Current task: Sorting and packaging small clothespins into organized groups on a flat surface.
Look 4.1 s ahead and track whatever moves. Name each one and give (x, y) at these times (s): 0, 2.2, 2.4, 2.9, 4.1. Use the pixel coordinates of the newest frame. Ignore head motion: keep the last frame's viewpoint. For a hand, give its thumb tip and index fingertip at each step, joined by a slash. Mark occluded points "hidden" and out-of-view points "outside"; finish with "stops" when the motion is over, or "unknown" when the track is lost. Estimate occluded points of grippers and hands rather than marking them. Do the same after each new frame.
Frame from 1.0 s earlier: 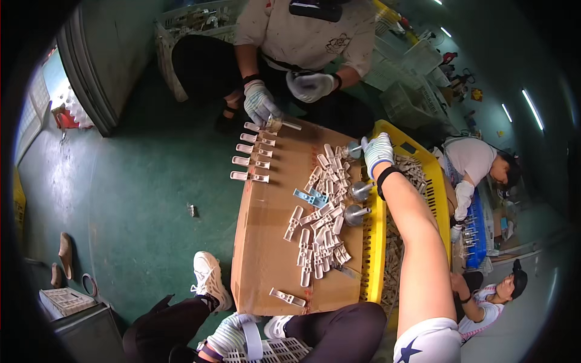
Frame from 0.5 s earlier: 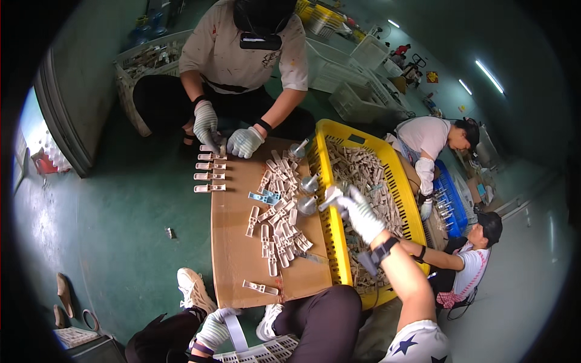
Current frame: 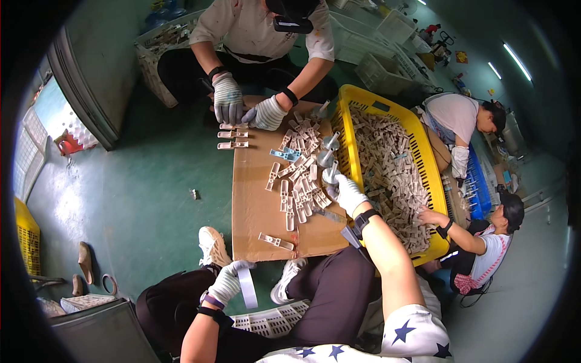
flat metal blade with taped handle: (330, 215) (311, 240) (311, 241) (312, 240) (266, 244)
left hand: (246, 268)/(250, 265) (245, 259)/(248, 258) (245, 259)/(246, 259) (246, 256)/(245, 257) (248, 262)/(248, 262)
right hand: (334, 173)/(329, 173) (304, 245)/(303, 241) (305, 245)/(304, 241) (305, 244)/(304, 241) (279, 251)/(280, 247)

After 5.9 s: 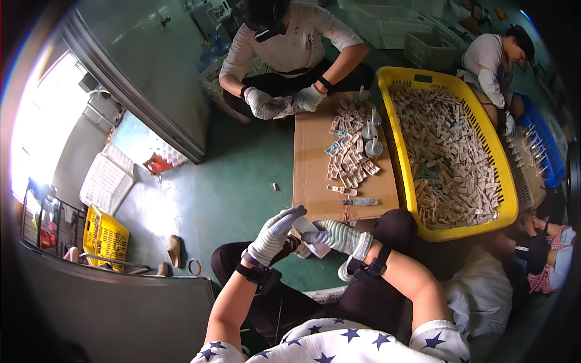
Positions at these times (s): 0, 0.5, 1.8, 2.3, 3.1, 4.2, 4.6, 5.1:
white tape roll: (310, 236) (307, 186) (305, 193) (307, 190) (296, 258) (288, 262) (292, 259) (300, 258)
left hand: (293, 224)/(299, 209) (295, 164)/(287, 140) (290, 118)/(286, 120) (289, 119)/(285, 122) (284, 217)/(286, 213) (290, 216)/(286, 218) (288, 217)/(288, 217) (290, 219)/(291, 219)
right hand: (304, 237)/(298, 232) (302, 190)/(293, 192) (296, 228)/(289, 214) (299, 224)/(295, 213) (292, 261)/(289, 264) (288, 272)/(286, 271) (285, 275)/(282, 272) (299, 252)/(294, 258)

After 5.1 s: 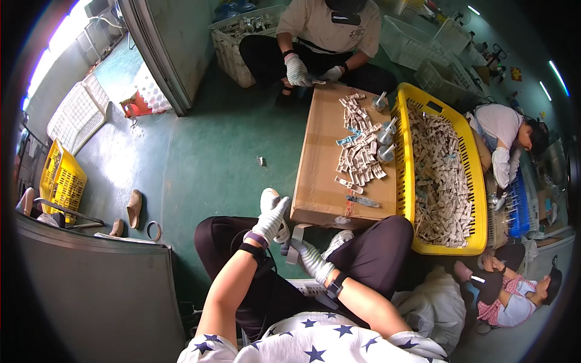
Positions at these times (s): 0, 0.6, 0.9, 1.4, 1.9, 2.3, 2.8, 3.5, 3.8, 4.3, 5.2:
flat metal blade with taped handle: (363, 201) (363, 201) (357, 198) (348, 202) (321, 213) (323, 218) (320, 231) (335, 222) (326, 216) (317, 208) (305, 199)
left hand: (285, 200)/(282, 200) (286, 202)/(283, 201) (288, 203)/(282, 198) (298, 204)/(294, 197) (322, 220)/(313, 202) (318, 218)/(315, 211) (299, 193)/(294, 197) (290, 198)/(293, 193) (289, 194)/(299, 195) (292, 199)/(308, 203) (292, 196)/(300, 201)
right hand: (294, 239)/(285, 244) (311, 231)/(312, 228) (365, 207)/(366, 197) (355, 210)/(357, 205) (332, 219)/(329, 222) (331, 220)/(329, 225) (335, 233)/(331, 234) (347, 229)/(335, 217) (342, 227)/(334, 212) (331, 224)/(333, 204) (295, 213)/(297, 200)

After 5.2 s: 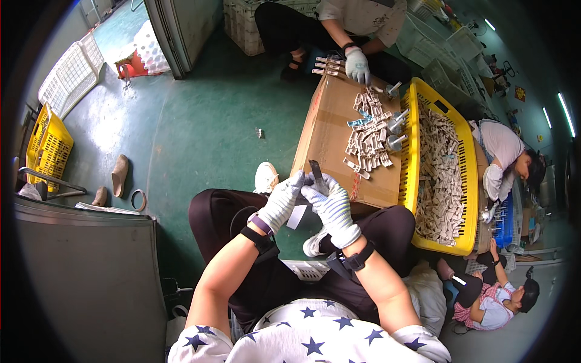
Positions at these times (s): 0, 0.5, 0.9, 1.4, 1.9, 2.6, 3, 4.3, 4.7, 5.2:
white tape roll: (296, 216) (296, 216) (296, 216) (296, 216) (296, 216) (296, 211) (297, 219) (299, 230) (290, 224) (283, 223)
flat metal blade with taped handle: (319, 178) (324, 172) (362, 166) (338, 190) (330, 190) hidden hidden hidden (393, 171) (391, 176)
left hand: (301, 173)/(308, 179) (301, 174)/(313, 182) (283, 162)/(297, 170) (282, 163)/(291, 171) (271, 165)/(283, 173) (291, 206)/(292, 201) (277, 200)/(282, 193) (294, 209)/(300, 209) (290, 203)/(294, 205) (283, 201)/(286, 201)
right hand: (304, 191)/(307, 179) (310, 183)/(313, 173) (352, 174)/(359, 162) (347, 199)/(345, 178) (340, 197)/(337, 177) (295, 225)/(293, 223) (288, 229)/(283, 225) (302, 230)/(297, 235) (388, 176)/(382, 175) (392, 177)/(389, 175)

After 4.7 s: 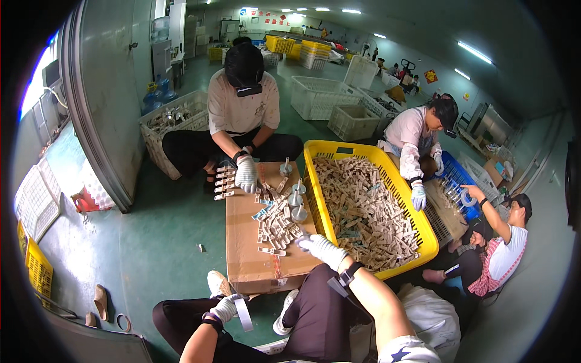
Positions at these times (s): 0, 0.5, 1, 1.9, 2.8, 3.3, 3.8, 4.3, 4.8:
flat metal blade with taped handle: (302, 239) (310, 241) stops
right hand: (299, 245)/(295, 246) (311, 242)/(308, 241) stops

